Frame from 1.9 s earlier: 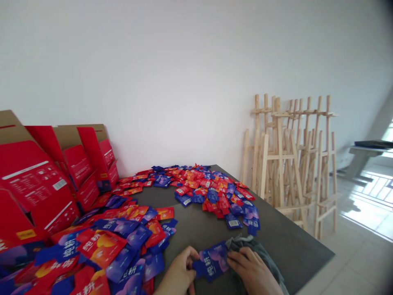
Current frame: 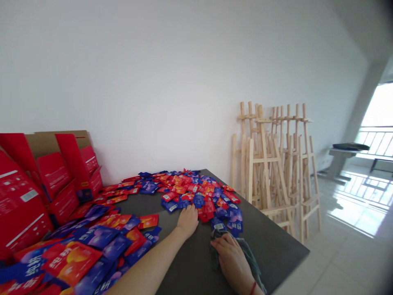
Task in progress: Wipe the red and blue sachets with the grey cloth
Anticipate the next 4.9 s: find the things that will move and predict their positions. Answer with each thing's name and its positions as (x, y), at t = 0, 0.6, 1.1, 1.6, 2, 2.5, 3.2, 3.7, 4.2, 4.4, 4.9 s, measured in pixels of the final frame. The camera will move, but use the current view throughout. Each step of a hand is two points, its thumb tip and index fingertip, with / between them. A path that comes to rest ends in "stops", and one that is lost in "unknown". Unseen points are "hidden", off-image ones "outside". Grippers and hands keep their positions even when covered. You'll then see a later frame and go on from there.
grey cloth: (239, 254) (244, 257) (241, 256) (235, 270) (237, 268) (249, 261) (250, 265) (237, 270) (247, 257) (237, 251) (233, 267)
red sachet: hidden (208, 274) (205, 272) (188, 275) (196, 277) (204, 272) (203, 271) (192, 272) (200, 260) (203, 248) (197, 257)
left hand: (197, 218)/(197, 214) (203, 276)/(206, 262) (191, 283)/(196, 264) (183, 293)/(181, 268) (181, 283)/(182, 273) (184, 275)/(189, 271) (187, 272)/(192, 271) (185, 271)/(193, 269) (181, 258)/(187, 258) (183, 267)/(193, 264) (182, 281)/(186, 285)
right hand: (222, 251)/(209, 244) (220, 251)/(209, 246) (224, 254)/(210, 246) (203, 279)/(191, 274) (215, 278)/(201, 267) (233, 267)/(217, 253) (231, 267)/(217, 256) (203, 294)/(195, 285) (236, 257)/(221, 242) (232, 252)/(218, 231) (196, 268)/(187, 265)

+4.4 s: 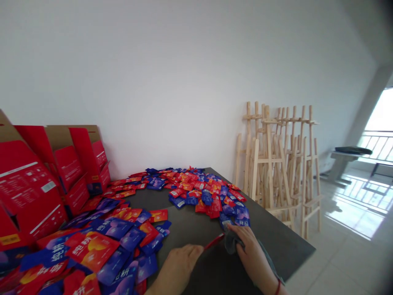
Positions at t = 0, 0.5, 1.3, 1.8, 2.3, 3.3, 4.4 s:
grey cloth: (247, 246) (242, 261) (242, 262) (244, 249) (246, 251) (249, 255) (244, 261)
red sachet: (213, 243) (208, 250) (199, 263) (156, 248) hidden hidden hidden
blue sachet: hidden hidden hidden hidden hidden (199, 248) (198, 262)
left hand: (195, 259)/(204, 256) (194, 272)/(198, 276) (190, 269)/(197, 274) (148, 233)/(146, 235) (116, 205)/(115, 209) (184, 241)/(192, 237) (188, 265)/(194, 262)
right hand: (242, 247)/(228, 227) (207, 261)/(198, 258) (204, 272)/(199, 267) (232, 252)/(218, 241) (230, 250)/(215, 241) (233, 251)/(218, 240) (217, 255)/(203, 246)

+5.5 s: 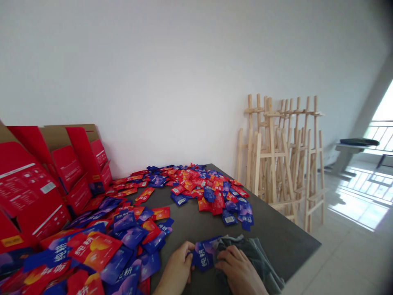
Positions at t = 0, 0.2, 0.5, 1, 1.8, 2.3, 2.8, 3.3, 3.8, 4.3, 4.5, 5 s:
grey cloth: (249, 259) (256, 254) (238, 259) (247, 245) (249, 247) (245, 242) (248, 244) (248, 241) (250, 248) (240, 263) (242, 263) (247, 257)
blue sachet: (206, 254) (209, 250) (192, 256) (205, 249) (212, 258) (168, 247) (117, 202) hidden hidden hidden hidden hidden
red sachet: (203, 204) (203, 204) (203, 204) (203, 204) (203, 204) (203, 204) (203, 204) (202, 204) (198, 239) (193, 278) (197, 279) (205, 274)
left hand: (189, 255)/(197, 252) (190, 255)/(197, 252) (191, 261)/(200, 251) (187, 258)/(197, 251) (192, 259)/(198, 268) (153, 230)/(158, 229) (130, 202)/(131, 203) (205, 201)/(203, 195) (189, 258)/(194, 258) (200, 267)/(195, 272) (198, 270)/(195, 275) (185, 279)/(189, 277)
right hand: (225, 270)/(213, 270) (240, 258)/(227, 253) (208, 263)/(195, 261) (232, 245)/(219, 238) (227, 245)/(215, 243) (235, 249)/(221, 241) (232, 246)/(219, 240) (234, 247)/(220, 239) (234, 247)/(220, 239) (211, 271)/(197, 262) (204, 278)/(195, 266) (232, 268)/(215, 257)

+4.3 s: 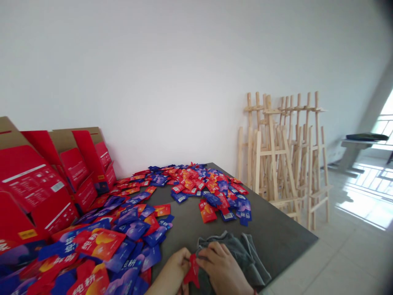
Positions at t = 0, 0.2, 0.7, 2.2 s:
grey cloth: (236, 256) (238, 256) (244, 250) (248, 239)
red sachet: (193, 270) (196, 270) (203, 266) (213, 255)
left hand: (199, 259)/(195, 264) (197, 262)/(194, 266) (185, 270)/(189, 269) (191, 267)/(192, 275)
right hand: (209, 263)/(196, 254) (203, 269)/(194, 258) (230, 260)/(214, 250) (240, 246)/(222, 230)

